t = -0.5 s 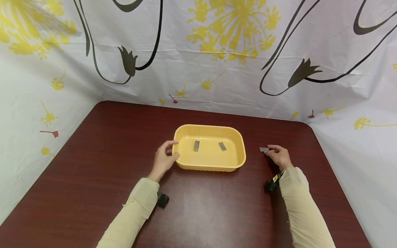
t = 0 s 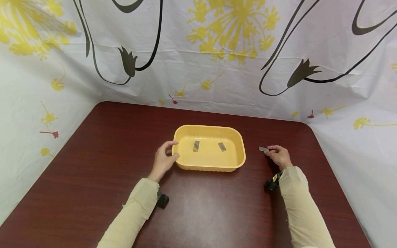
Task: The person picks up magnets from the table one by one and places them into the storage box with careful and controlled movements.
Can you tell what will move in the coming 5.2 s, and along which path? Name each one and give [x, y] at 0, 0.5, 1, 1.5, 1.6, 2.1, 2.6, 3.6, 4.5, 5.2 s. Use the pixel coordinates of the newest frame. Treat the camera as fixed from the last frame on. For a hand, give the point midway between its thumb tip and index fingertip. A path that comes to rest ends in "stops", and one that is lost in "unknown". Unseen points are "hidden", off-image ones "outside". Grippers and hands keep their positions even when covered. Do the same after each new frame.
flat silver magnet block: [264, 149] [263, 150] [264, 149] [265, 150] [265, 150] [265, 150] [266, 149] [267, 150] [263, 148] [258, 142]
right hand: [271, 150] [270, 151] [270, 152] [271, 152] [271, 152] [270, 152] [270, 152] [272, 153] [267, 150] [262, 143]

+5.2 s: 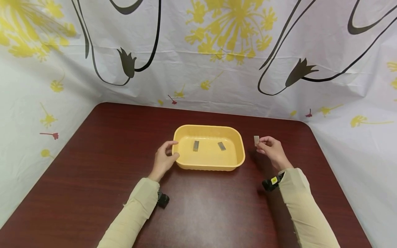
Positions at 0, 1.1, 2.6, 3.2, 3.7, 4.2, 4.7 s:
flat silver magnet block: [257, 141] [244, 137] [219, 139] [215, 142] stops
right hand: [261, 142] [248, 138] [224, 141] [221, 144] stops

